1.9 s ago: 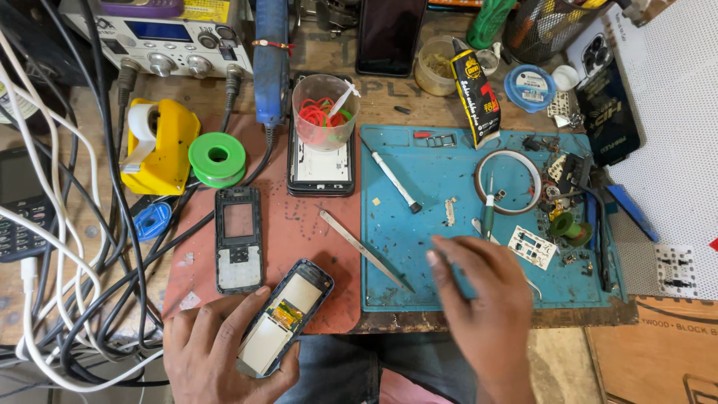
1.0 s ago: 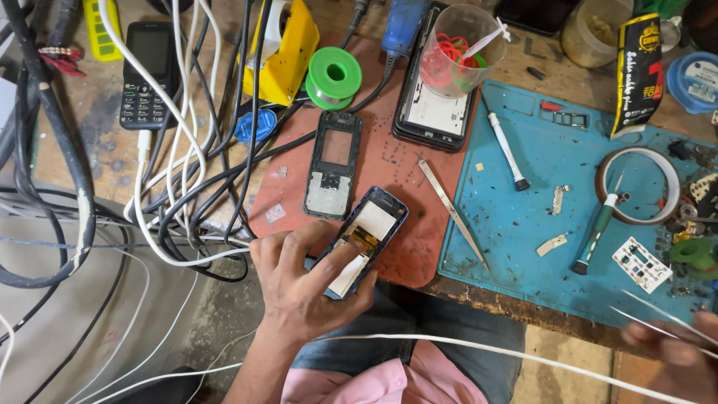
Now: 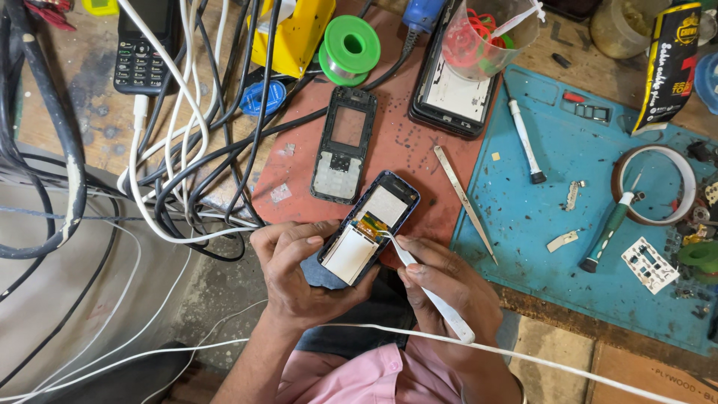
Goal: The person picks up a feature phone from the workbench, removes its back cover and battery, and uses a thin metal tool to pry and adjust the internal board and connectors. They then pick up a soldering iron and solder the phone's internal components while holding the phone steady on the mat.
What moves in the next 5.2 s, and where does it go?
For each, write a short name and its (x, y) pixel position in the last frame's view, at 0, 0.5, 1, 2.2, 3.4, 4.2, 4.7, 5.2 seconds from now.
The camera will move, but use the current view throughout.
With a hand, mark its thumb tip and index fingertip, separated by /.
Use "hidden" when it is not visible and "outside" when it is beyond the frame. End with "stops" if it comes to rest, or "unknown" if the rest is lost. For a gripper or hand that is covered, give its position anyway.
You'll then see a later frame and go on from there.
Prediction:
curved-tip metal tweezers: (435, 294) (430, 303) (432, 296) (438, 290) (446, 268) (440, 269) (447, 247) (446, 248)
left hand: (370, 260)/(315, 240) (370, 259)/(316, 244) (369, 264)/(346, 239) (365, 271)/(368, 238) (363, 269)/(367, 239) (365, 272)/(365, 239) (362, 273)/(365, 237) (359, 273)/(369, 245)
right hand: (401, 272)/(418, 265) (393, 277)/(414, 269) (398, 271)/(417, 259) (402, 273)/(419, 257) (408, 254)/(425, 246) (401, 259)/(416, 247) (407, 249)/(415, 234) (408, 250)/(414, 235)

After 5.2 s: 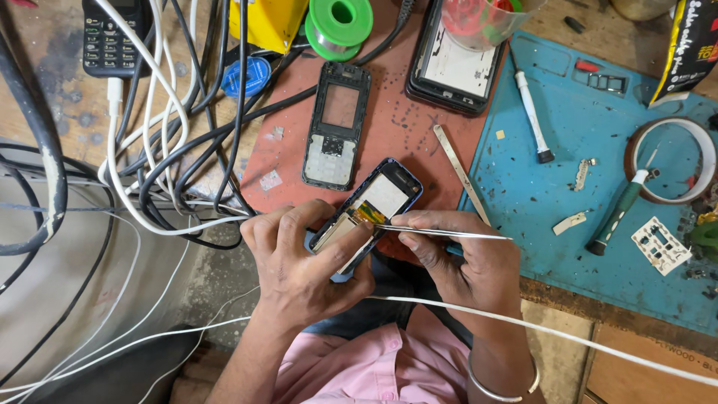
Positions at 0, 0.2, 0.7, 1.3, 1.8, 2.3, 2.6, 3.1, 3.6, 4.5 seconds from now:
opened blue feature phone: (367, 217) (366, 215) (369, 219) (381, 216) stops
curved-tip metal tweezers: (447, 232) (443, 233) (456, 233) (465, 261) (454, 260) (459, 254) (467, 251) (462, 243) (461, 245) (459, 220)
left hand: (359, 258)/(367, 230) (357, 257)/(367, 228) (356, 258)/(367, 226) (358, 252)/(349, 188) (368, 250)/(344, 187) (369, 242)/(353, 201) (371, 244)/(353, 206) (371, 245)/(348, 201) stops
right hand: (408, 235)/(413, 218) (404, 232)/(409, 217) (409, 235)/(419, 217) (422, 253)/(442, 238) (412, 247)/(429, 234) (414, 243)/(433, 231) (421, 239)/(439, 227) (415, 241)/(427, 224) (416, 236)/(431, 224) (415, 212)/(433, 201)

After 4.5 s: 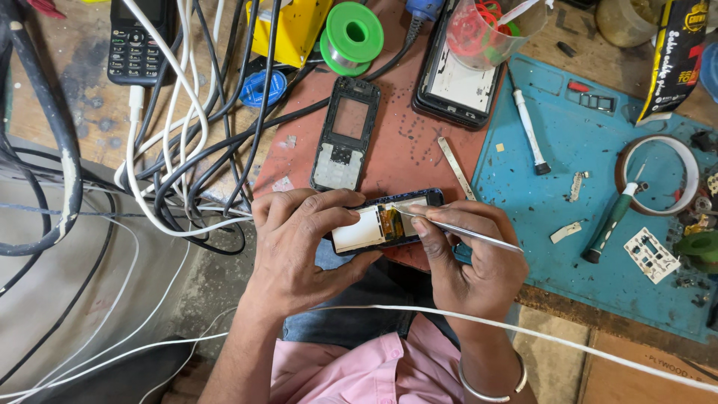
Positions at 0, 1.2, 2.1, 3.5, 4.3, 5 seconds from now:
curved-tip metal tweezers: (460, 229) (470, 208) (485, 197) (478, 351) (454, 373) (471, 356)
left hand: (374, 251)/(353, 211) (373, 251)/(352, 212) (373, 248)/(354, 213) (401, 335)/(366, 316) (391, 339)/(372, 316) (379, 348)/(361, 326)
right hand: (418, 221)/(435, 211) (429, 203)/(446, 195) (442, 195)/(460, 182) (420, 341)/(453, 325) (409, 364)/(440, 351) (432, 363)/(458, 341)

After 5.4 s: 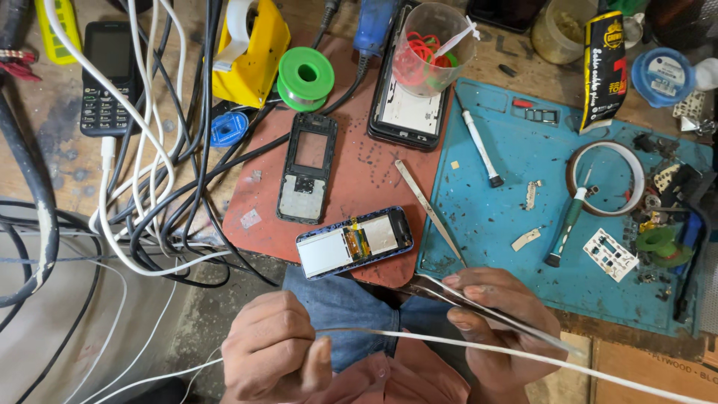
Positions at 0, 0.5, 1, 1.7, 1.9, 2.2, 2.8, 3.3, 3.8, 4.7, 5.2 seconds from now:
curved-tip metal tweezers: (496, 314) (567, 271) (496, 220) stops
straight metal tweezers: (430, 212) (430, 212) (430, 212) (430, 212) (430, 212) (430, 212) (430, 212) (429, 203) (504, 131) (628, 12) (626, 11)
black and yellow glue tube: (604, 72) (604, 72) (604, 72) (677, 54) outside (686, 142) stops
left hand: (333, 331)/(310, 346) (293, 366)/(276, 340) (259, 309)/(278, 267) (243, 278)/(285, 251) (243, 276)/(285, 250) (237, 277)/(283, 248) (247, 282)/(284, 246) (251, 279)/(284, 246) (259, 274)/(285, 244) (271, 267)/(285, 247) (283, 258)/(288, 248)
right hand: (455, 308)/(481, 291) (532, 257)/(528, 247) (529, 204)/(566, 189) (635, 97)/(692, 68) (700, 94)/outside (710, 101)/(714, 93) (471, 215)/(482, 199) (439, 220)/(435, 195) outside (617, 22)/(602, 10) (615, 19)/(600, 10)

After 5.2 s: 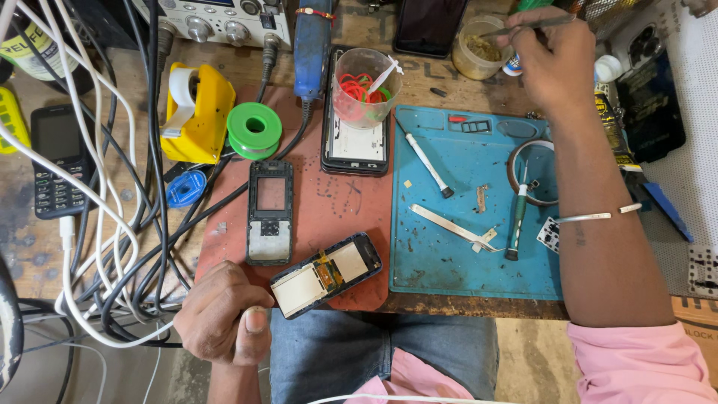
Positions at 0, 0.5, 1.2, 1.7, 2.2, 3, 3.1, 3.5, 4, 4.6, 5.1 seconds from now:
straight metal tweezers: (530, 26) outside (407, 308) (372, 309) (380, 342) (411, 326) (413, 328) (477, 239) (456, 184) stops
left hand: (260, 303)/(267, 291) (267, 290)/(268, 289) (246, 385)/(269, 308) outside/(259, 315) outside/(260, 316) outside/(259, 315) outside/(259, 315) outside/(259, 314) (136, 236)/(128, 245) (157, 16)/(133, 13) (115, 71)/(78, 32)
right hand: (524, 33)/(510, 27) (594, 3)/(576, 6) (409, 307)/(397, 292) (386, 326)/(369, 305) (383, 359)/(364, 324) (412, 330)/(400, 305) (420, 328)/(407, 305) (467, 241)/(487, 238) (451, 229)/(492, 202) (458, 227)/(488, 209) (470, 234)/(485, 224)

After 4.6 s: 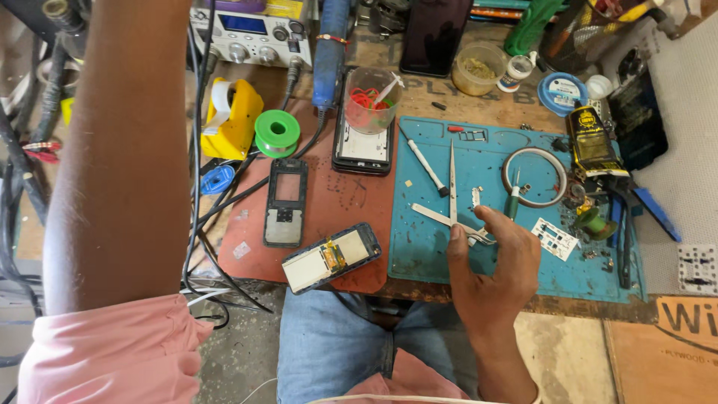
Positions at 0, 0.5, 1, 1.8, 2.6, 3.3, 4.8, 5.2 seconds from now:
dark-handled soldering iron: hidden hidden (485, 219) (488, 299) (434, 307) (445, 311) (449, 310) (473, 315)
left hand: (207, 41)/(189, 39) (177, 77)/(155, 49) (444, 373)/(465, 353) (425, 394)/(430, 376) (327, 301)/(313, 299) (314, 290)/(294, 292) (307, 289)/(277, 293) (306, 289)/(276, 293)
right hand: (458, 228)/(484, 210) (468, 234)/(480, 222) (429, 240)/(468, 225) (543, 352)/(487, 274) (413, 288)/(423, 263) (420, 297)/(434, 274) (408, 295)/(435, 266) (437, 290)/(456, 271)

